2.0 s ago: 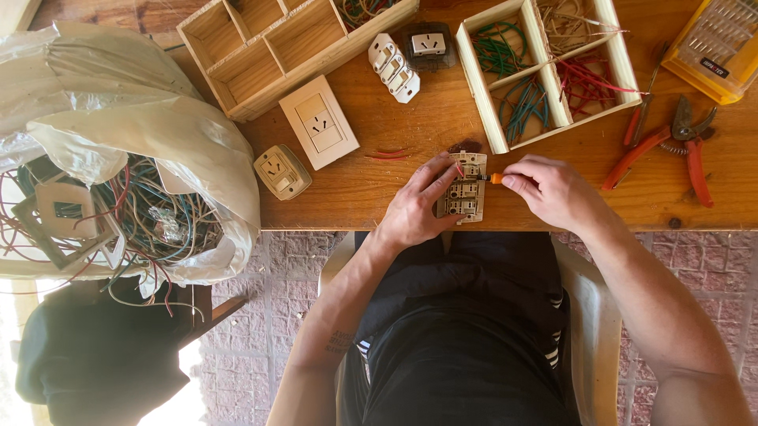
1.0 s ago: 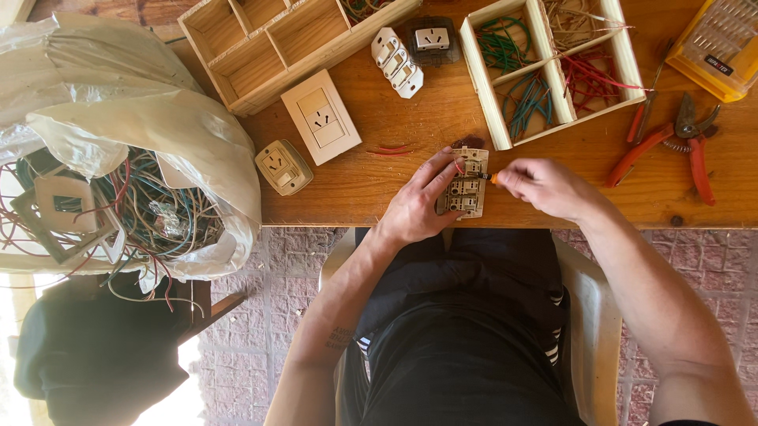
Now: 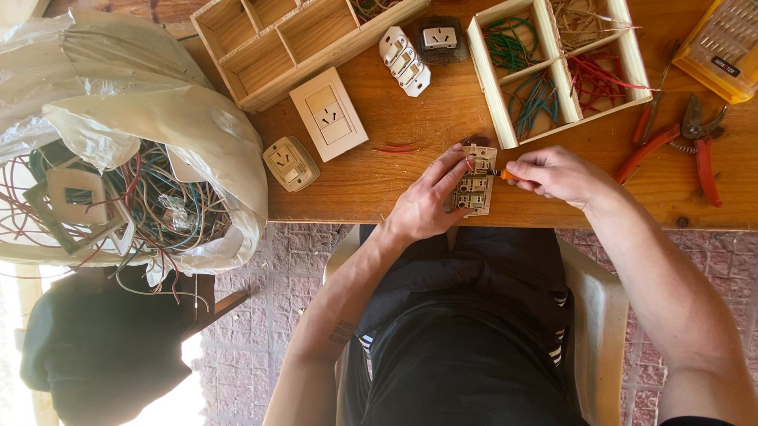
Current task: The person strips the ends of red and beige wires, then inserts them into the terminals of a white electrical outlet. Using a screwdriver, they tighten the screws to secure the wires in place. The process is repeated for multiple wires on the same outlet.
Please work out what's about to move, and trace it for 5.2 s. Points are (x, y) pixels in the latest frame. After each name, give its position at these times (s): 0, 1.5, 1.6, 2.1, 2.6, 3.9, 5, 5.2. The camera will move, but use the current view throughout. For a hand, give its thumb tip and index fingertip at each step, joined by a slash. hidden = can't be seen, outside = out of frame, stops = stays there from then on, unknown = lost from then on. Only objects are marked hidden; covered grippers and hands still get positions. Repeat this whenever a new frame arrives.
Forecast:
red and orange screwdriver: (510, 175) (494, 234) (494, 234) (494, 234) (494, 234) (494, 234) hidden hidden
short red wire: (400, 143) hidden hidden hidden (482, 194) (479, 177) (472, 184) (467, 186)
left hand: (468, 211)/(469, 158) (391, 162)/(392, 154) (389, 161)/(393, 158) (393, 153)/(396, 148) (471, 202)/(465, 194) (474, 215)/(458, 160) stops
right hand: (508, 162)/(508, 182) (538, 165)/(547, 158) (537, 165)/(547, 158) (520, 171)/(524, 171) (481, 199)/(479, 193) (480, 182)/(482, 182) (476, 183)/(472, 184) (468, 187)/(467, 188)

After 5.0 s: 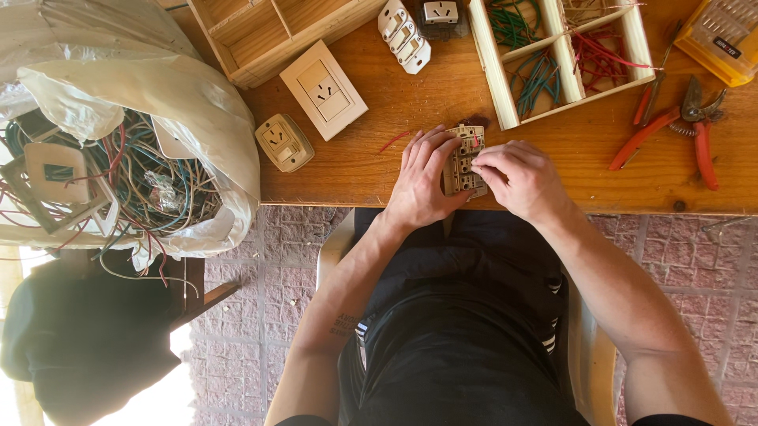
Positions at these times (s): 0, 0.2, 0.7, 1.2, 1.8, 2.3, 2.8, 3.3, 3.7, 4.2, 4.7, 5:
red and orange screwdriver: hidden hidden (515, 182) (535, 151) (530, 149) (525, 150) (524, 154) (519, 159) (519, 155) stops
right hand: (478, 162)/(474, 163) (470, 166)/(469, 166) (504, 196)/(516, 178) (529, 164)/(527, 153) (518, 168)/(518, 155) (516, 163)/(516, 158) (517, 169)/(518, 155) (518, 164)/(517, 157) (515, 164)/(514, 156) (520, 168)/(521, 148) (515, 166)/(514, 154) (514, 159)/(511, 152)

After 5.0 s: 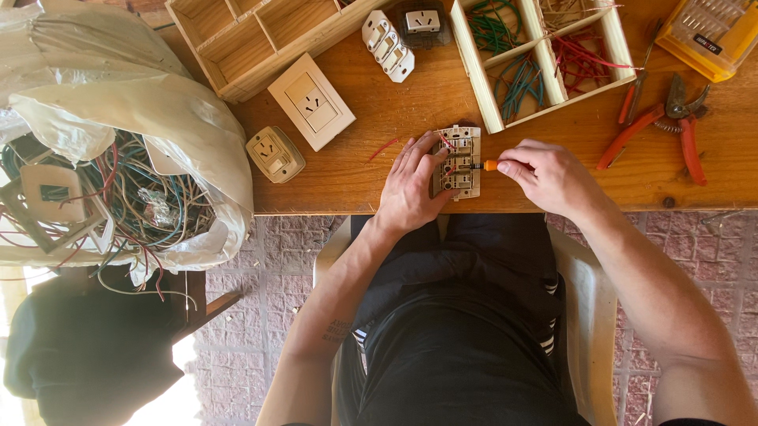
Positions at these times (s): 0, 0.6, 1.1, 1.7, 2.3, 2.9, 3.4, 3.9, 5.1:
red and orange screwdriver: (497, 166) (499, 164) (492, 167) (497, 163) (490, 169) (503, 190) (506, 191) (521, 160) hidden
longer red wire: (381, 149) (381, 149) (381, 149) (381, 149) (381, 149) (381, 149) (381, 149) hidden (459, 198)
left hand: (460, 192)/(445, 152) (460, 192)/(444, 153) (459, 192)/(444, 152) (459, 192)/(445, 152) (458, 193)/(446, 152) (458, 190)/(444, 151) (454, 197)/(440, 146) (380, 151)/(378, 154) (439, 203)/(443, 202)
right hand: (500, 163)/(498, 157) (500, 177)/(500, 161) (499, 161)/(494, 177) (497, 173)/(496, 162) (495, 165)/(493, 184) (500, 190)/(501, 187) (502, 188)/(506, 182) (517, 159)/(528, 150) (472, 195)/(475, 195)

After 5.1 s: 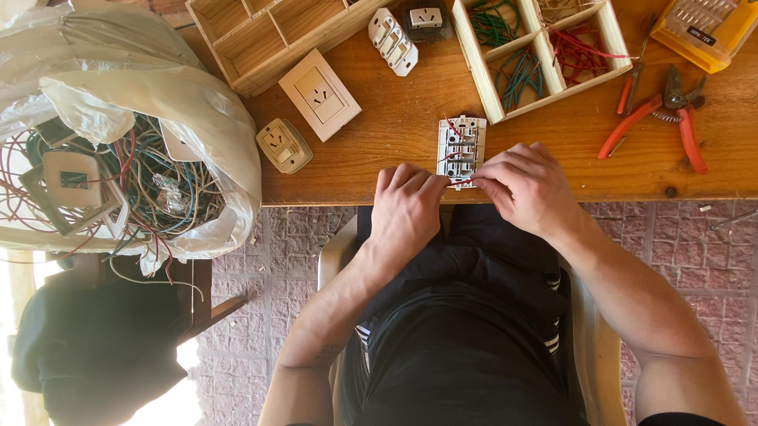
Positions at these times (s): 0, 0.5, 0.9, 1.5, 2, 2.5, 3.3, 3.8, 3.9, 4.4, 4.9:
longer red wire: (462, 182) (460, 187) (455, 189) (450, 189) (462, 180) (488, 175) (488, 174) (521, 152) (508, 155) (487, 156) (488, 157)
left hand: (442, 186)/(446, 184) (444, 191)/(444, 193) (430, 187)/(434, 188) (438, 190)/(435, 192) (447, 193)/(443, 191) (459, 194)/(476, 196) (465, 204)/(471, 209) (437, 189)/(437, 188) (445, 187)/(430, 159) (466, 186)/(450, 128) (470, 186)/(454, 127)
right hand: (474, 177)/(477, 177) (476, 179)/(478, 182) (476, 183)/(480, 186) (465, 194)/(464, 176) (503, 161)/(504, 193) (479, 182)/(472, 184) (473, 196)/(471, 190) (500, 152)/(506, 161) (489, 160)/(495, 158) (468, 163)/(474, 159) (469, 163)/(476, 158)

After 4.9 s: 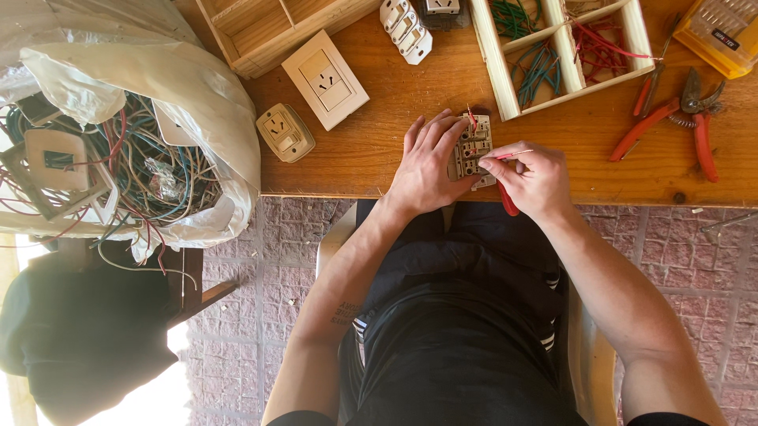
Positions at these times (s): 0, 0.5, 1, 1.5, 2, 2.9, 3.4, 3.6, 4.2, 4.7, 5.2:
white outlet with exposed terminals: (471, 150) (471, 149) (466, 137) stops
red and orange screwdriver: (507, 200) (507, 200) (507, 200) (531, 159) (512, 154) (510, 151) stops
longer red wire: (503, 156) (491, 153) (473, 147) (473, 147) (465, 142) (455, 142) stops
left hand: (479, 184)/(467, 121) (480, 182)/(467, 120) (469, 172)/(457, 110) (453, 175)/(435, 133) (468, 159)/(468, 146) (458, 155)/(456, 155) stops
right hand: (481, 160)/(488, 156) (473, 155)/(487, 153) (484, 169)/(507, 150) (527, 167)/(536, 158) (507, 164)/(508, 155) (506, 166)/(504, 152) (510, 159)/(508, 151) (508, 162)/(509, 148) (503, 165)/(505, 149) (506, 168)/(507, 146) (509, 155)/(511, 156)

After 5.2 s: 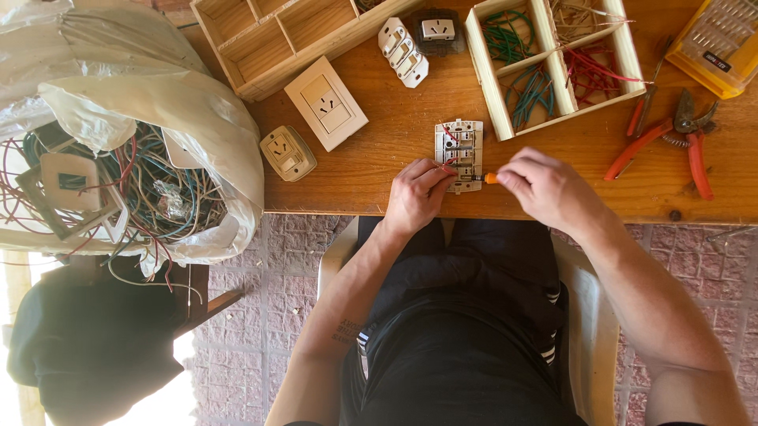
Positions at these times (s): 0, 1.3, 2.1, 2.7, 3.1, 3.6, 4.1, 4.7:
white outlet with exposed terminals: (458, 155) (464, 152) (463, 153) (466, 152) (470, 151) (474, 149) stops
red and orange screwdriver: (496, 179) (607, 116) (558, 121) (596, 138) (603, 157) (521, 165) (545, 158) (545, 158)
four-compartment wooden box of wires: (553, 53) (557, 49) (575, 34) (577, 40) (571, 53) stops
left hand: (454, 176)/(455, 173) (450, 178)/(450, 165) (451, 180)/(454, 167) (453, 179)/(456, 167) (457, 180)/(459, 168) (458, 175)/(461, 157) stops
right hand: (504, 175)/(507, 176) (585, 124)/(599, 102) (534, 115)/(537, 97) (575, 133)/(591, 134) (579, 152)/(588, 135) (521, 176)/(529, 155) (605, 89)/(610, 75) (598, 103)/(584, 91)

